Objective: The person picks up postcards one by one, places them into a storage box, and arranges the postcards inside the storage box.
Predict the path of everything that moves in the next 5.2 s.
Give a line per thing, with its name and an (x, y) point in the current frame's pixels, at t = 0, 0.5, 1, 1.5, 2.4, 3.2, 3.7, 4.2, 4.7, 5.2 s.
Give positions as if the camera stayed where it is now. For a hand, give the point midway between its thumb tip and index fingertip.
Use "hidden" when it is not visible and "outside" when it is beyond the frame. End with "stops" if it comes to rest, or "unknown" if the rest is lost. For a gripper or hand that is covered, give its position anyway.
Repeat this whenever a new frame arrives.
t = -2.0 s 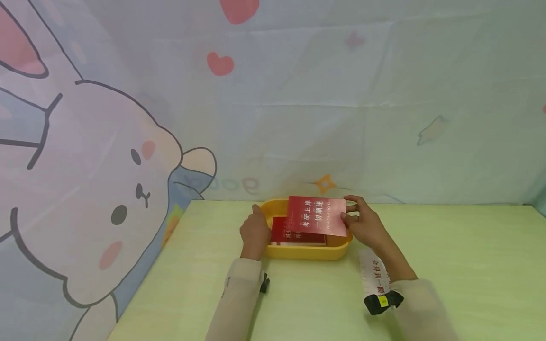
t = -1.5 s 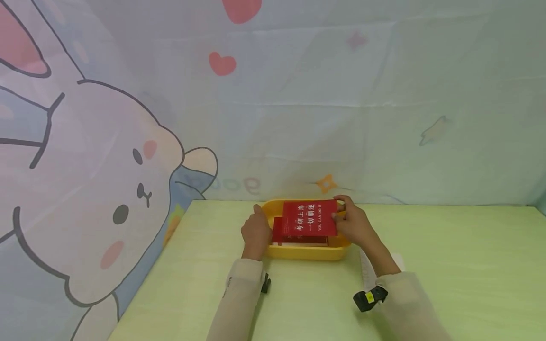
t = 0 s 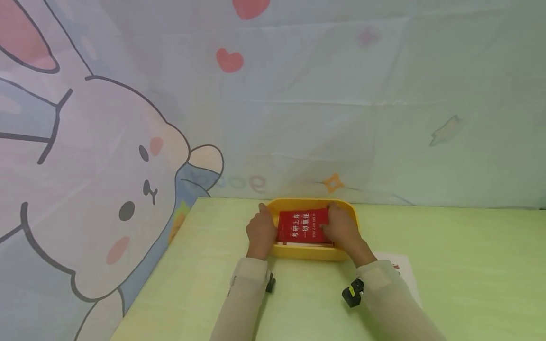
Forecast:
white postcard with red lettering: (403, 276) (403, 276) (403, 276) (403, 276) (403, 276) (403, 276) (403, 276) (403, 276) (403, 276) (410, 301)
right hand: (328, 212) (328, 218) (326, 219) (323, 213) (345, 203) (374, 216) (377, 237) (380, 256) stops

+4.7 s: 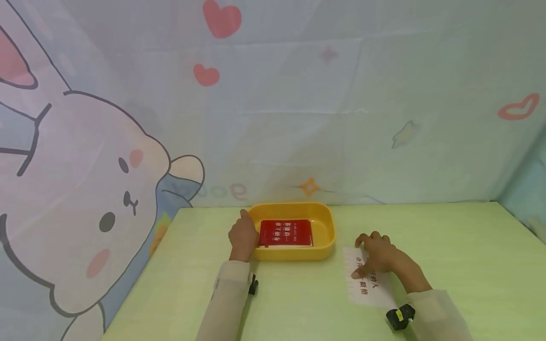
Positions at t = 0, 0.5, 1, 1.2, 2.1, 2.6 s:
white postcard with red lettering: (369, 277) (369, 278) (369, 276) (367, 276) (359, 271) hidden
right hand: (356, 253) (357, 254) (356, 251) (355, 252) (356, 238) unknown

